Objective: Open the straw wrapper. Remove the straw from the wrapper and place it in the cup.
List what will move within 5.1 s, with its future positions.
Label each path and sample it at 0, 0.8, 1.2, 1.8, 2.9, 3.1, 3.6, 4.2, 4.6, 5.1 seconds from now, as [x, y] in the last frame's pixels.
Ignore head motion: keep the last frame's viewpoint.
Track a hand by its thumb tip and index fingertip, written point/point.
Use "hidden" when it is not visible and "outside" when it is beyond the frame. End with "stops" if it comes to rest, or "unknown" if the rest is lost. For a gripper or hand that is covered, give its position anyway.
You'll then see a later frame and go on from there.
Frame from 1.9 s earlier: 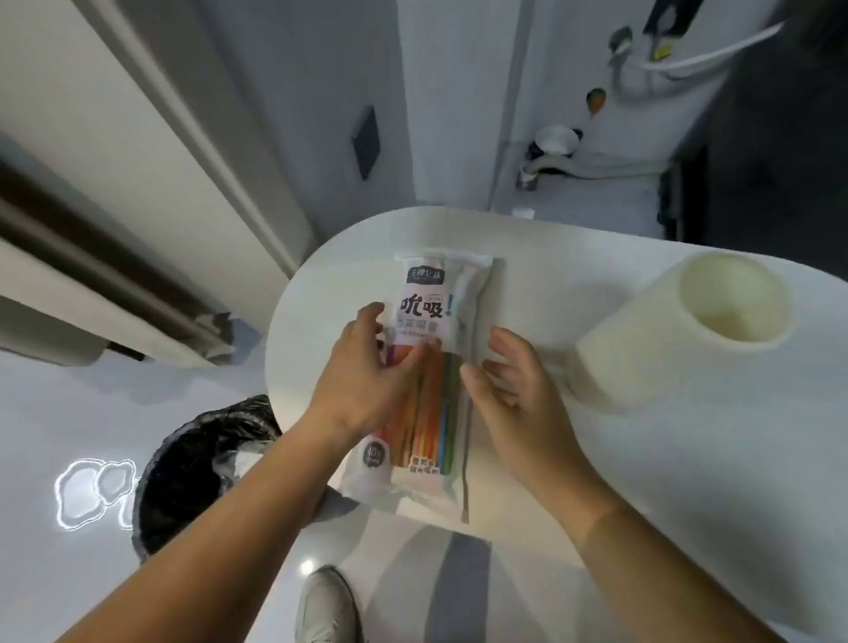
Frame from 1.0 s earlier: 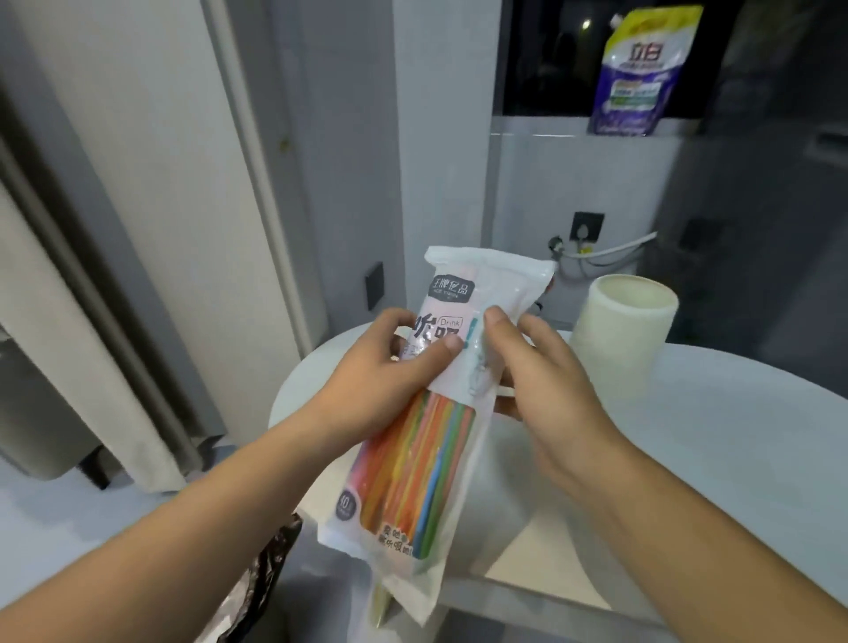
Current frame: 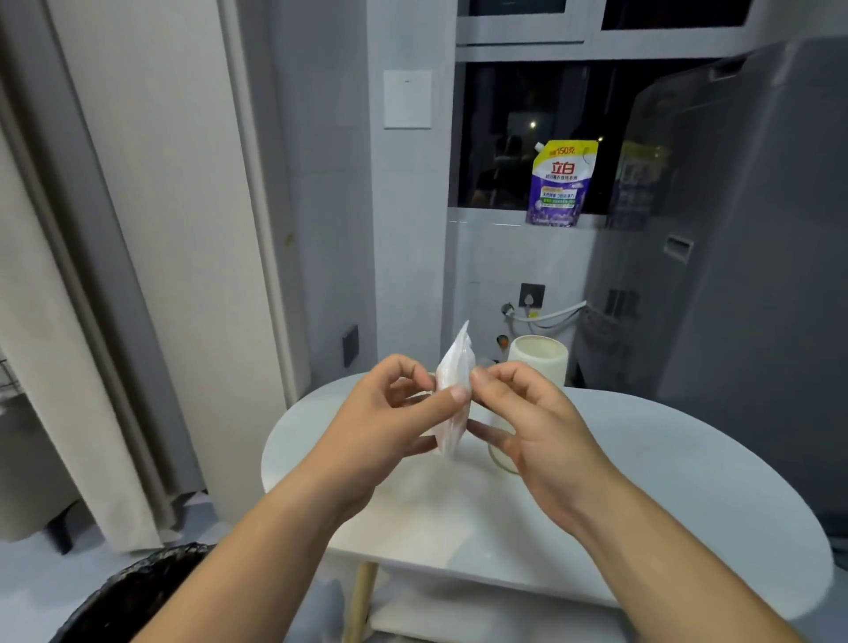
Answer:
plastic straw packet: [453, 394] [451, 424] [451, 424] [445, 416] [398, 406] [392, 400] [391, 299] [358, 362] [335, 368] [334, 376]
left hand: [462, 397]/[431, 396] [455, 415]/[462, 429] [452, 421]/[457, 433] [426, 403]/[434, 414] [392, 363]/[444, 376] [399, 356]/[433, 370] [471, 333]/[434, 312] [416, 345]/[407, 342] [394, 349]/[379, 348] [393, 347]/[378, 350]
right hand: [468, 373]/[468, 397] [461, 404]/[453, 407] [456, 403]/[447, 421] [465, 407]/[458, 426] [499, 383]/[478, 374] [492, 397]/[474, 381] [528, 390]/[480, 377] [506, 378]/[495, 397] [502, 384]/[498, 392] [512, 379]/[506, 384]

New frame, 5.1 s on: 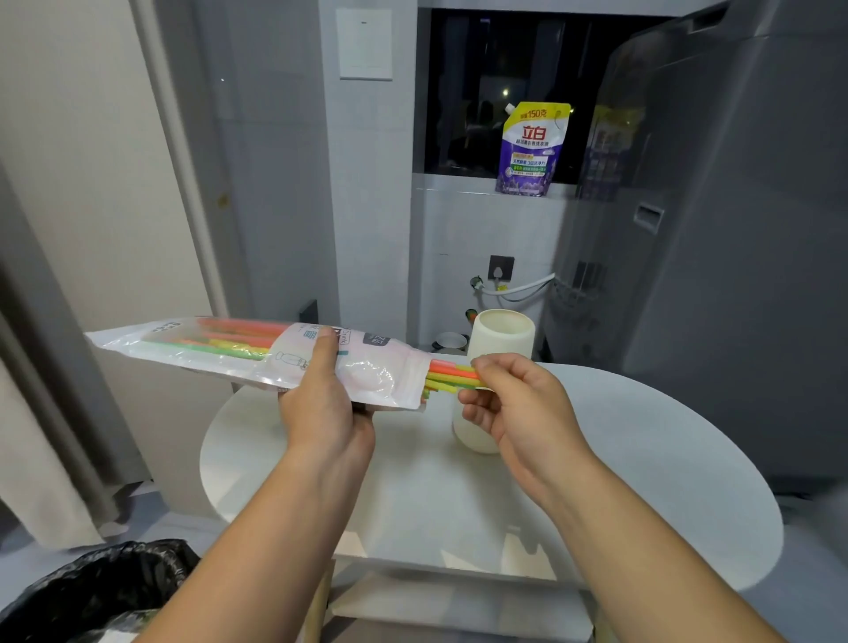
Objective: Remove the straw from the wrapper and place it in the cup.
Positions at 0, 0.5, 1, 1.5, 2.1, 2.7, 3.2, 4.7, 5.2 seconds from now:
plastic straw packet: [272, 358] [289, 363] [290, 368] [294, 373] [301, 377] [279, 376] [276, 380] [272, 384] [296, 378]
bunch of mostly yellow and orange straws: [453, 375] [453, 383] [451, 380] [457, 358] [486, 355] [540, 315] [582, 299] [665, 294] [722, 304]
left hand: [341, 324]/[325, 327] [355, 333]/[343, 335] [353, 336]/[341, 339] [350, 340]/[350, 342] [354, 346]/[354, 347] [332, 343]/[332, 346] [329, 345]/[328, 346] [321, 346]/[319, 348] [349, 343]/[350, 342]
right hand: [473, 358]/[467, 363] [457, 364]/[458, 367] [457, 361]/[463, 369] [488, 309]/[486, 320] [510, 310]/[488, 309] [579, 260]/[547, 260] [637, 243]/[611, 240] [758, 247]/[740, 236] [826, 270]/[807, 253]

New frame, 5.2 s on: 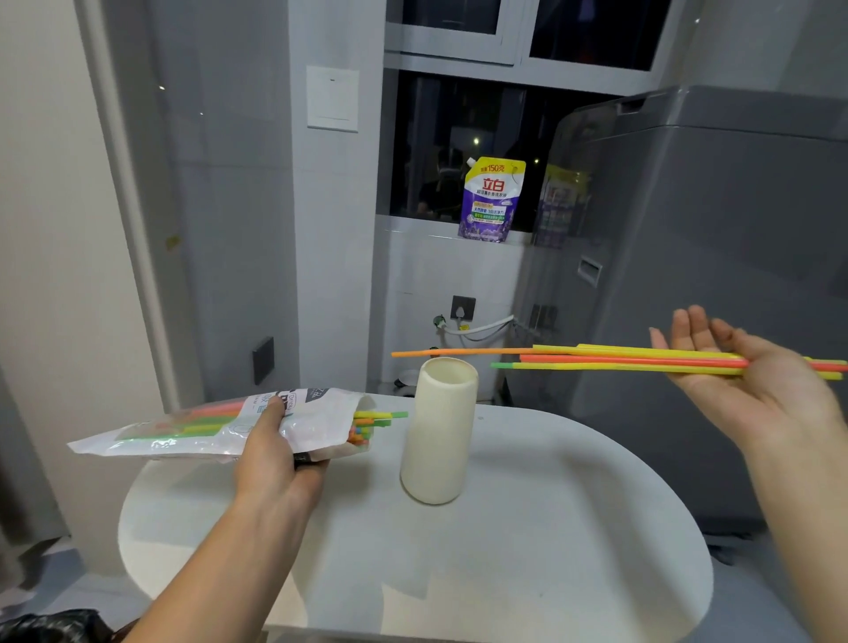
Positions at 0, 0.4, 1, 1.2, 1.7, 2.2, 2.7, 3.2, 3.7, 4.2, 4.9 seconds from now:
plastic straw packet: [232, 428] [278, 426] [320, 435] [319, 436] [310, 439] [309, 443] [308, 443] [310, 444] [308, 441] [283, 441] [248, 420]
bunch of mostly yellow and orange straws: [643, 361] [666, 373] [705, 366] [683, 348] [614, 316] [544, 274] [523, 252] [486, 299] [456, 349] [451, 371] [451, 371]
left hand: [291, 392]/[294, 389] [336, 397]/[345, 396] [375, 409]/[378, 405] [373, 411]/[371, 408] [365, 415]/[365, 411] [361, 418]/[363, 417] [358, 421]/[360, 420] [357, 422]/[359, 420] [351, 419]/[359, 417] [331, 414]/[336, 410] [312, 393]/[310, 387]
right hand: [725, 333]/[708, 318] [744, 344]/[725, 329] [777, 321]/[749, 313] [741, 298]/[716, 294] [653, 261]/[624, 262] [569, 205]/[550, 217] [536, 189]/[518, 197] [494, 249]/[476, 260] [434, 319]/[438, 325] [427, 327]/[476, 295] [418, 413]/[399, 466]

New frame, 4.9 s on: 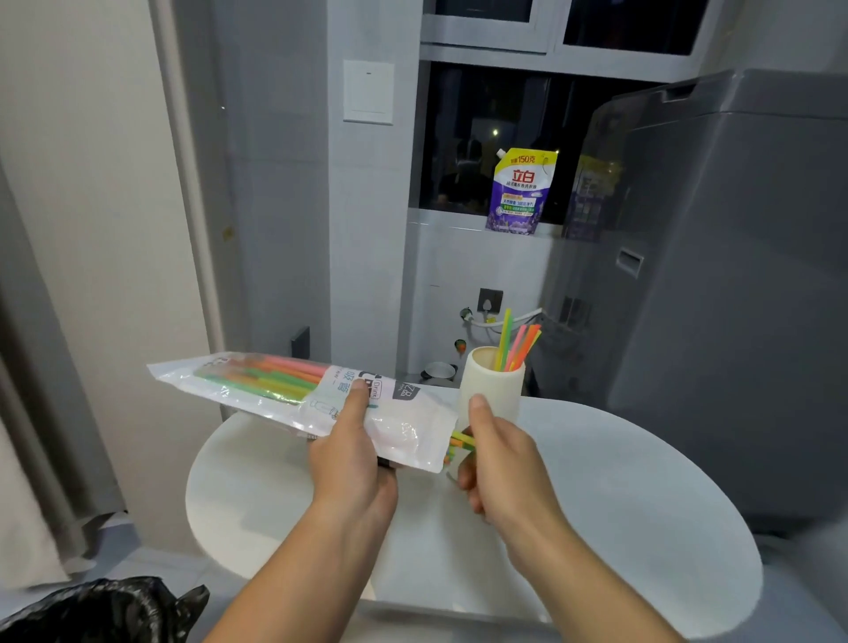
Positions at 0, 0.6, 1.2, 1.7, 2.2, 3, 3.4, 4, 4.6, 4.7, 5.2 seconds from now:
plastic straw packet: [311, 402] [315, 408] [321, 411] [335, 416] [311, 422] [316, 425] [321, 426] [327, 425] [307, 403] [310, 384] [328, 359]
bunch of green and yellow straws: [462, 440] [471, 433] [477, 429] [490, 433] [550, 369] [616, 263] [536, 305] [506, 354] stops
bunch of pink, purple and orange straws: hidden hidden hidden hidden hidden hidden hidden hidden hidden [469, 441] [475, 473]
left hand: [371, 377]/[367, 372] [375, 383]/[361, 380] [377, 388]/[367, 384] [385, 391]/[382, 384] [365, 396]/[362, 394] [363, 400]/[354, 401] [368, 400]/[356, 397] [376, 404]/[367, 399] [361, 379]/[358, 375] [369, 369]/[362, 362] [391, 367]/[362, 350]
right hand: [476, 398]/[456, 448] [481, 414]/[476, 435] [482, 405]/[489, 429] [497, 395]/[462, 390] [564, 319]/[540, 318] [637, 208]/[600, 220] [536, 254]/[514, 271] [483, 279]/[550, 263] [513, 359]/[489, 394] [500, 391]/[462, 416] [491, 424]/[455, 462]

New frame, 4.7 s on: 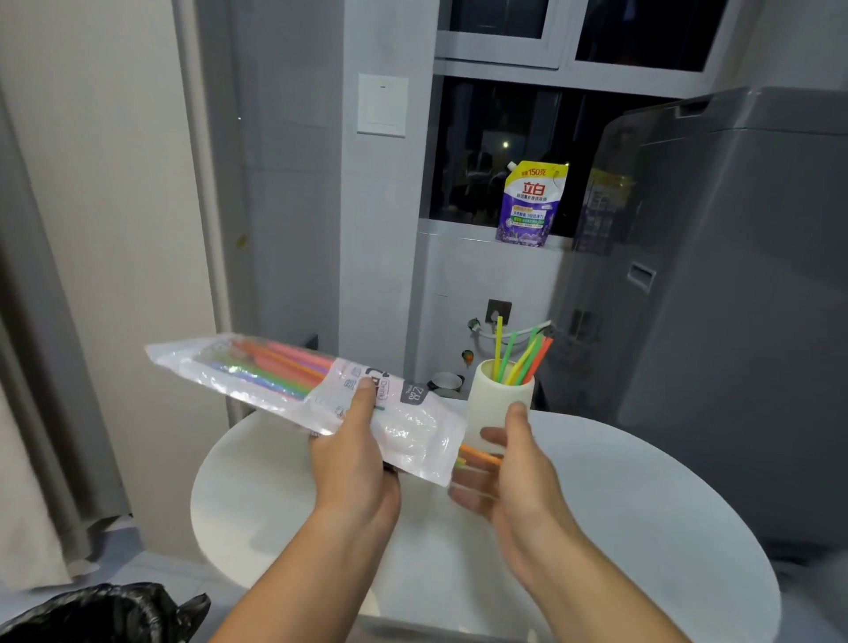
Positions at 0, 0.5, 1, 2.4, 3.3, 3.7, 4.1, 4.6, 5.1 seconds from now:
plastic straw packet: [318, 394] [337, 369] [328, 415] [335, 429] [340, 431] [313, 431] [318, 430] [294, 432] [270, 439]
bunch of pink, purple and orange straws: [477, 456] [482, 489] [479, 451] [484, 427] [498, 428] [521, 412] [521, 417] [566, 401] [622, 390]
left hand: [378, 380]/[370, 372] [399, 378]/[371, 361] [387, 398]/[373, 392] [382, 406]/[372, 407] [389, 408]/[377, 404] [365, 407]/[355, 408] [368, 412]/[363, 412] [352, 411]/[342, 411] [329, 408]/[320, 409]
right hand: [509, 406]/[470, 430] [499, 439]/[463, 476] [496, 426]/[480, 454] [535, 392]/[532, 425] [533, 394]/[499, 394] [546, 373]/[533, 382] [558, 377]/[539, 394] [606, 359]/[597, 381] [667, 354]/[660, 365]

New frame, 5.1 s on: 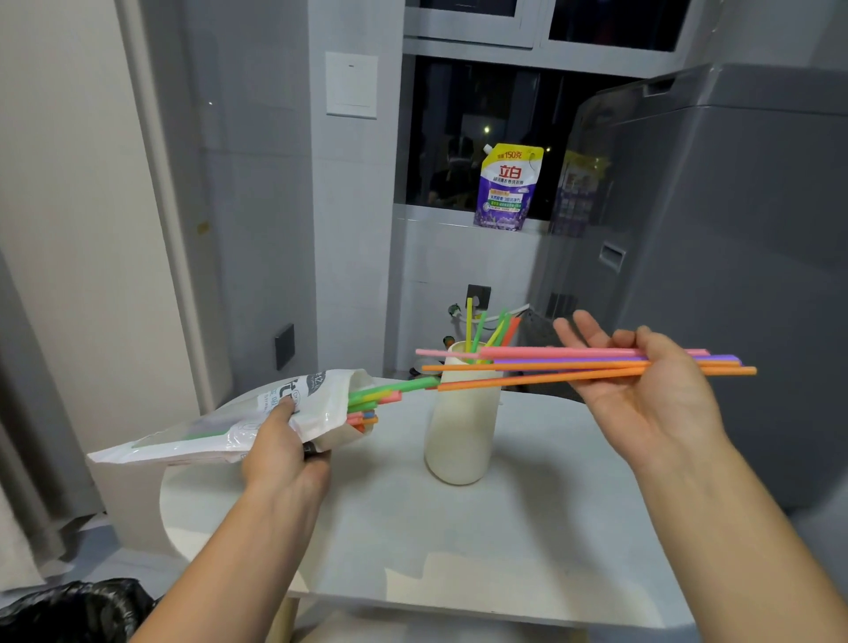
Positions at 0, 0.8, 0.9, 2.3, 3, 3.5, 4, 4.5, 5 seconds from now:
plastic straw packet: [238, 428] [296, 429] [296, 429] [299, 428] [270, 367] [284, 390] [278, 400] [307, 413] [296, 416]
bunch of pink, purple and orange straws: [583, 365] [593, 307] [580, 300] [466, 350] stops
bunch of green, pink and yellow straws: [378, 394] [428, 432] [429, 432] [430, 439] [445, 436] [451, 429] [447, 413] [465, 427] [482, 391]
left hand: [298, 395]/[291, 396] [346, 408]/[337, 408] [347, 408]/[337, 407] [352, 406]/[344, 405] [340, 361]/[316, 353] [350, 375]/[326, 367] [346, 378]/[332, 375] [369, 389]/[361, 388] [348, 389]/[350, 393]
right hand: [628, 329]/[619, 339] [619, 259]/[601, 282] [601, 251]/[579, 276] [470, 293]/[470, 304] [486, 400]/[451, 438] [487, 397]/[479, 437] [496, 390]/[501, 425] [483, 387]/[463, 391] [533, 346]/[491, 356]

